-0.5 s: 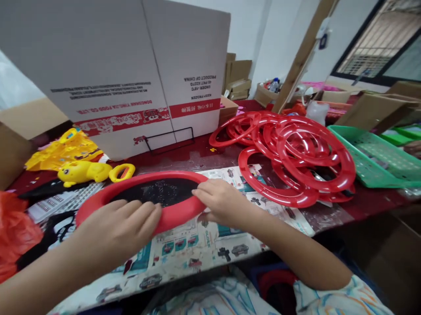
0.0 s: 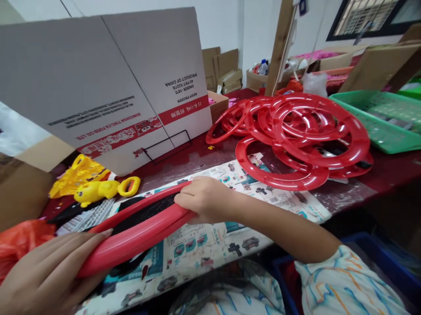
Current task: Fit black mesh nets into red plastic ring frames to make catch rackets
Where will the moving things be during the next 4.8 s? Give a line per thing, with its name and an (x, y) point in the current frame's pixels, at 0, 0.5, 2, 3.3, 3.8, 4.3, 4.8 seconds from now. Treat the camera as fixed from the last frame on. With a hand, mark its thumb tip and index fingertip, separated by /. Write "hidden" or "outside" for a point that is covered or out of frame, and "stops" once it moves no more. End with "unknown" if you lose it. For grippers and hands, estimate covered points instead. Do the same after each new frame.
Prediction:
red catch racket with black mesh: (135, 226) (132, 231) (144, 168) (150, 165) (154, 164) (155, 164) (158, 164)
left hand: (99, 247)/(109, 234) (86, 253)/(97, 228) unknown
right hand: (183, 217)/(181, 204) (168, 249)/(166, 224) (161, 192)/(169, 175) (159, 165)/(151, 159) (158, 165)/(157, 170) (159, 170)/(167, 153) (163, 171)/(165, 157)

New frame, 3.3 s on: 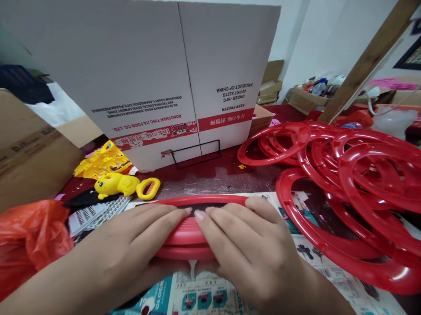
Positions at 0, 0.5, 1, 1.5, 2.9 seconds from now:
red catch racket with black mesh: (194, 226) (198, 224) (198, 221) (204, 228) (187, 228)
left hand: (183, 256)/(188, 217) (201, 253)/(200, 233) (186, 260)/(190, 208) (189, 255)/(202, 216) (148, 234)/(156, 222)
right hand: (211, 242)/(198, 219) (209, 241)/(199, 232) (205, 241)/(216, 207) (210, 244)/(215, 215) (225, 230)/(236, 227)

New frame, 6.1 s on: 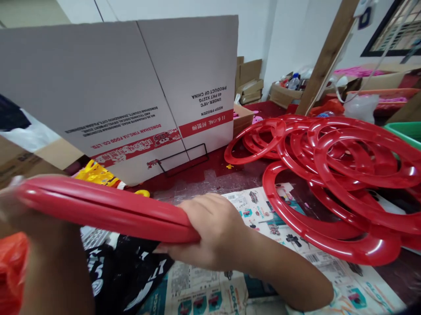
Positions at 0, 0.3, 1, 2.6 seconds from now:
red catch racket with black mesh: (105, 207) (135, 217) (156, 220) (171, 145)
right hand: (152, 254)/(180, 217) (162, 239)/(186, 221) (163, 242)/(188, 228) (222, 169)/(230, 171)

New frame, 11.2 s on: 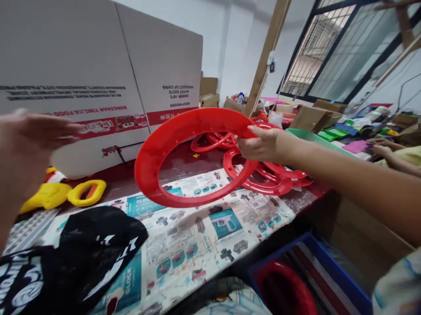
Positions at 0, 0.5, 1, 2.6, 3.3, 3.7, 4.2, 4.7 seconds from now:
red plastic ring frame: (197, 157) (162, 167) (85, 189) (29, 215) (30, 222) (44, 223) (63, 220) (64, 224)

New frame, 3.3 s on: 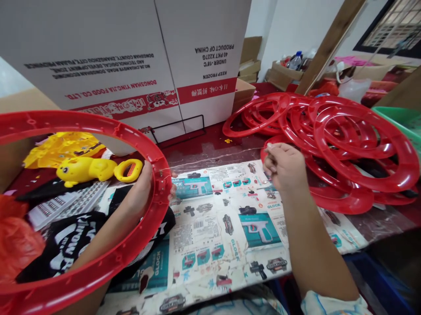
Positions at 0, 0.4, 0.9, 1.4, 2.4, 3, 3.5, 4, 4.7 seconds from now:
red plastic ring frame: (69, 210) (80, 213) (92, 214) (95, 217) (115, 217) (117, 228) (123, 224) (122, 217) (124, 225)
left hand: (151, 160)/(173, 173) (154, 166)/(170, 181) (162, 180)/(184, 194) (159, 182)/(172, 192) (203, 235)/(199, 201) (203, 227)/(202, 214) (195, 221)/(197, 205) (198, 223)/(201, 213) (201, 228)/(202, 208)
right hand: (265, 144)/(269, 151) (259, 152)/(258, 150) (197, 219)/(191, 201) (203, 198)/(204, 185) (197, 215)/(192, 222) (193, 216)/(194, 222) (198, 211)/(197, 216) (198, 213)/(197, 217) (201, 207)/(200, 213)

